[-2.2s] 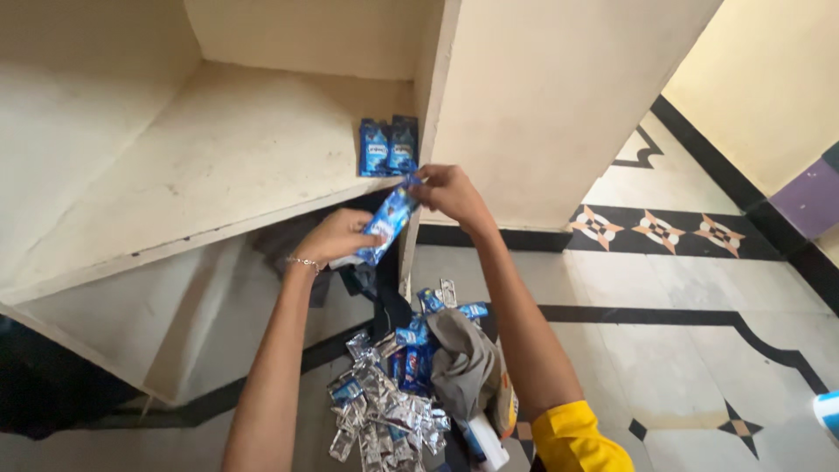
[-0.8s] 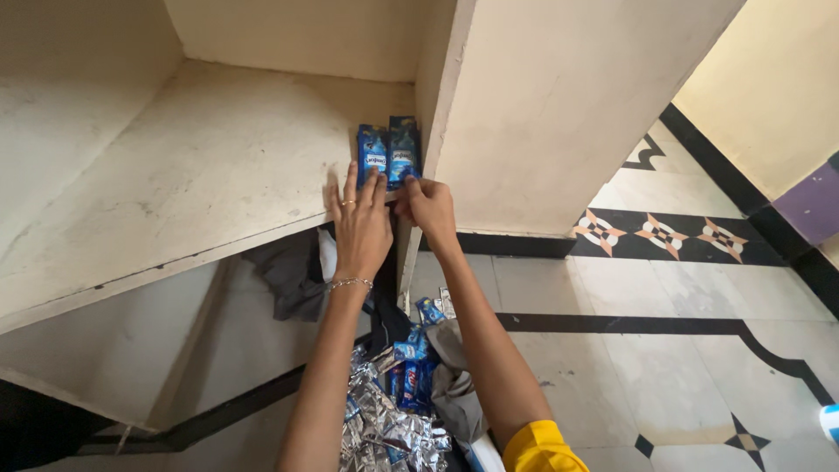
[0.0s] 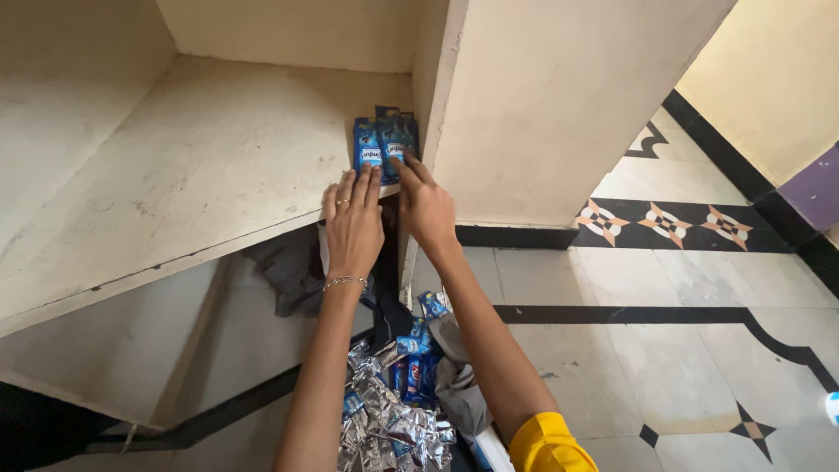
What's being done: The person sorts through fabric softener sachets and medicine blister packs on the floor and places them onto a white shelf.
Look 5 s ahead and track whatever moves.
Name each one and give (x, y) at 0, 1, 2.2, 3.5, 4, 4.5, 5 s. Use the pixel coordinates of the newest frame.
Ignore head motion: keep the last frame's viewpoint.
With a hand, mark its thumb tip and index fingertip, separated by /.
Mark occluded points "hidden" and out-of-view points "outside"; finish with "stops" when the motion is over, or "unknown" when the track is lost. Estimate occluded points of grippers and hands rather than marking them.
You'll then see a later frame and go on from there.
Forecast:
blue fabric softener sachet: (392, 144) (372, 145) hidden hidden (373, 158) stops
grey cloth: (456, 378) (456, 378) (469, 327) (482, 332) stops
blue fabric softener sachet: hidden hidden hidden (411, 329) (430, 289) (395, 185) (395, 197)
left hand: (378, 206)/(374, 169) (373, 211)/(360, 166) (391, 384)/(399, 372) (401, 358)/(396, 354) (407, 302)/(416, 286) (383, 198)/(391, 195) (379, 185)/(385, 186)
right hand: (403, 182)/(392, 158) (389, 186)/(372, 163) (495, 368)/(487, 348) (449, 370)/(422, 338) (434, 273)/(423, 272) (412, 216)/(403, 221) (411, 161)/(418, 183)

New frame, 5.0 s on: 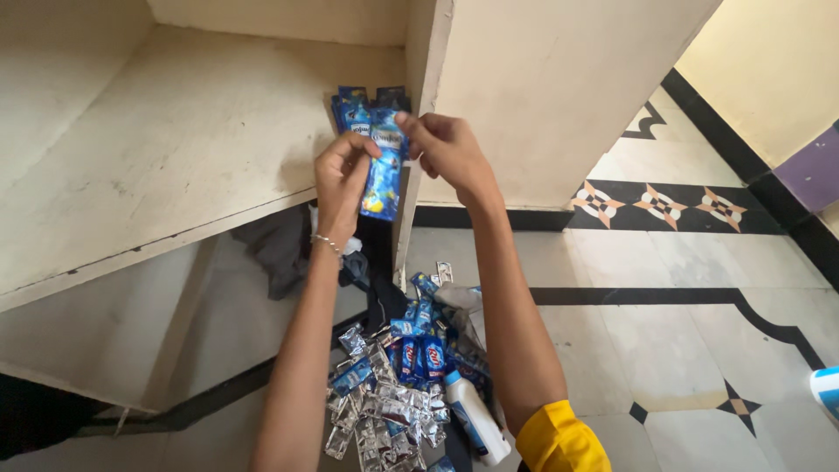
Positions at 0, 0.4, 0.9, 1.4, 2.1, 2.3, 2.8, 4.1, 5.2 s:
blue fabric softener sachet: (383, 165) (388, 220) (417, 198) (397, 122) (393, 115) (393, 123) (393, 123) hidden hidden
left hand: (369, 155)/(374, 156) (383, 196)/(391, 193) (376, 165)/(377, 136) (355, 161)/(343, 127) (372, 168)/(368, 129) (385, 215)/(392, 187) (391, 339)/(394, 333) (376, 327)/(377, 319) (396, 180)/(397, 181)
right hand: (399, 130)/(407, 153) (405, 174)/(402, 180) (428, 154)/(426, 151) (394, 143)/(400, 113) (392, 158)/(384, 132) (396, 213)/(394, 199) (435, 332)/(434, 331) (397, 388)/(400, 384) (448, 185)/(428, 166)

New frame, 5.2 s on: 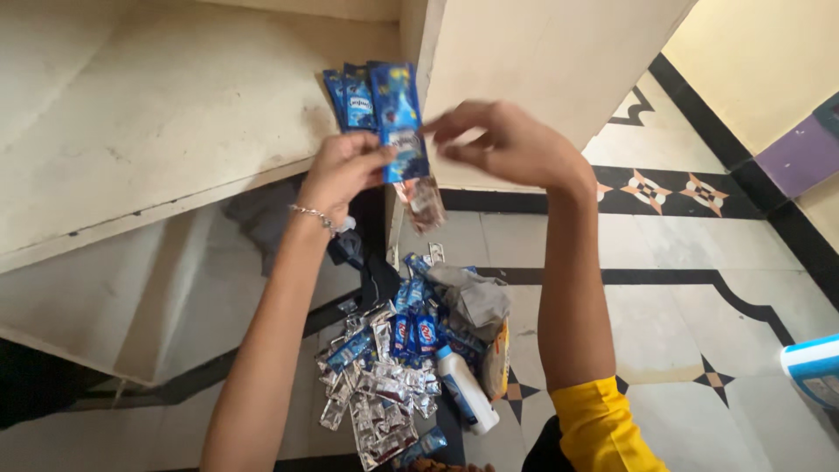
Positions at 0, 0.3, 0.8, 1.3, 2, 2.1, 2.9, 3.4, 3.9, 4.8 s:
blue fabric softener sachet: (399, 121) (387, 110) (386, 68) (393, 103) stops
blue fabric softener sachet: (421, 203) (393, 190) (316, 110) (300, 119) (319, 62) (336, 87) (312, 101) (340, 96) (347, 96) hidden
left hand: (392, 151)/(393, 152) (382, 138)/(374, 137) (295, 95)/(303, 103) (250, 113)/(267, 123) (341, 125)/(316, 95) (345, 127)/(325, 98) (321, 132)/(288, 106) (346, 144)/(326, 117) (348, 147)/(335, 120) (383, 269)/(391, 250)
right hand: (445, 151)/(426, 133) (444, 121)/(430, 117) (402, 105)/(400, 109) (405, 120)/(402, 127) (356, 121)/(353, 109) (362, 125)/(360, 109) (359, 136)/(351, 123) (362, 134)/(376, 98) (352, 136)/(358, 122) (407, 257)/(401, 253)

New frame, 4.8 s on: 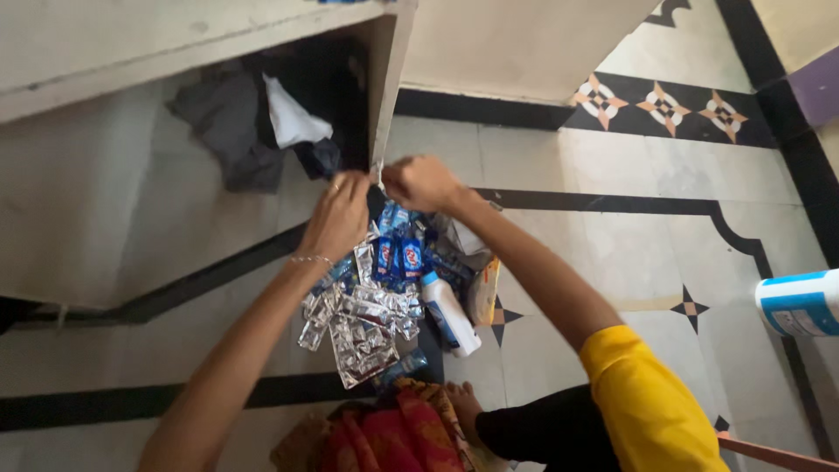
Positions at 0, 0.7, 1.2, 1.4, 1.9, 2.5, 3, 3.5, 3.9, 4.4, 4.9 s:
bunch of blue and silver sachets: hidden (341, 261) (345, 260) (348, 259) (357, 261) (373, 236) (398, 185) (406, 187) (400, 173) (341, 156) (351, 139)
blue fabric softener sachet: hidden hidden hidden hidden hidden hidden hidden hidden (448, 98) (352, 34) outside
left hand: (361, 199)/(370, 176) (350, 285)/(341, 273) (326, 278)/(313, 255) (342, 268)/(312, 252) (360, 270)/(341, 268) (375, 233)/(365, 203) (392, 177)/(382, 143) (409, 198)/(411, 142) (396, 178)/(402, 137) (325, 136)/(329, 116) (345, 103)/(350, 104)
right hand: (389, 186)/(382, 180) (359, 306)/(364, 261) (366, 286)/(368, 257) (355, 291)/(362, 262) (360, 281)/(369, 254) (382, 234)/(377, 231) (418, 188)/(410, 169) (432, 170)/(432, 178) (452, 103)/(455, 103) (370, 29)/(365, 38) outside

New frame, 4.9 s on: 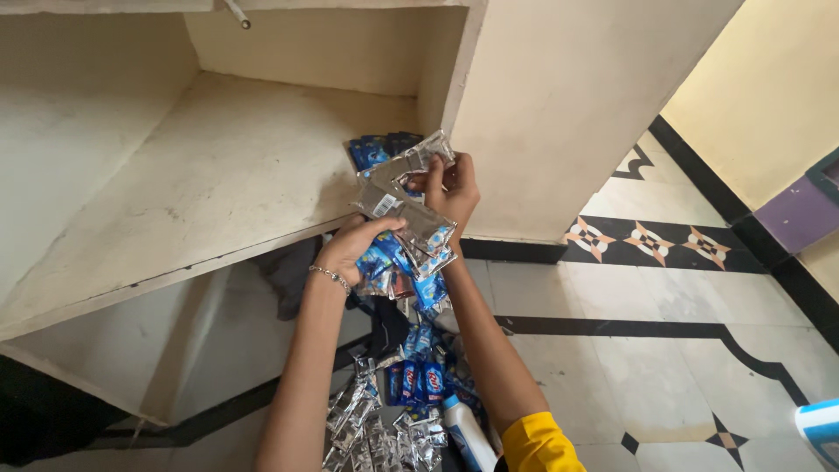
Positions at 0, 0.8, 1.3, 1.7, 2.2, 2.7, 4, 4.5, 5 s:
bunch of blue and silver sachets: (400, 246) (373, 241) (369, 245) (361, 244) (346, 233) (307, 228) (294, 216) (292, 217) (305, 223)
blue fabric softener sachet: hidden hidden hidden hidden (361, 184) (342, 188) (338, 165) hidden hidden
blue fabric softener sachet: hidden hidden hidden hidden hidden hidden (357, 183) (350, 182) (341, 165)
left hand: (399, 222)/(401, 223) (369, 220)/(371, 218) (365, 223)/(367, 224) (358, 230)/(359, 228) (344, 207)/(344, 201) (293, 200)/(297, 198) (289, 195)/(284, 194) (287, 196)/(285, 195) (312, 194)/(311, 198)
right hand: (436, 156)/(435, 165) (428, 193)/(424, 178) (418, 194)/(413, 180) (416, 186)/(416, 173) (381, 190)/(384, 189) (363, 219)/(353, 206) (397, 180)/(390, 185) (369, 200)/(363, 187) (358, 192)/(355, 191)

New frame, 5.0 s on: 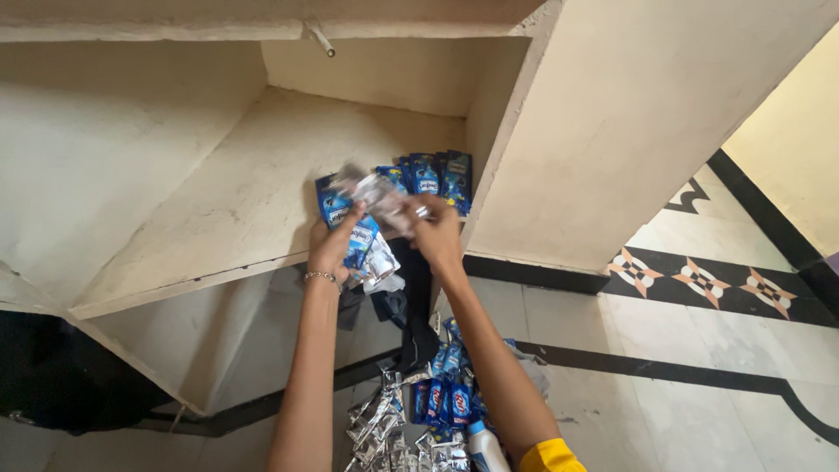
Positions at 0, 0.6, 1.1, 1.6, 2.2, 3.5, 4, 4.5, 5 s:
bunch of blue and silver sachets: (351, 231) (345, 231) (340, 224) (329, 224) (332, 221) (351, 218) (359, 208) (352, 207) (365, 202)
blue fabric softener sachet: (378, 197) (394, 196) (395, 194) (395, 194) hidden hidden hidden hidden hidden
blue fabric softener sachet: hidden hidden (375, 246) (425, 160) (392, 188) stops
blue fabric softener sachet: hidden hidden hidden hidden hidden hidden (388, 242) (465, 160) (461, 175)
left hand: (361, 204)/(358, 208) (350, 202)/(349, 207) (340, 200)/(344, 206) (331, 202)/(331, 206) (338, 201)/(337, 203) (350, 202)/(351, 199) (356, 204)/(359, 187) (350, 204)/(354, 198) (365, 208)/(363, 193)
right hand: (405, 205)/(401, 204) (411, 221)/(404, 206) (371, 248)/(381, 254) (445, 183)/(443, 180) (396, 209)/(403, 191) (451, 197)/(451, 196) (415, 210)/(418, 208) (466, 186)/(472, 171) (464, 215)/(460, 185)

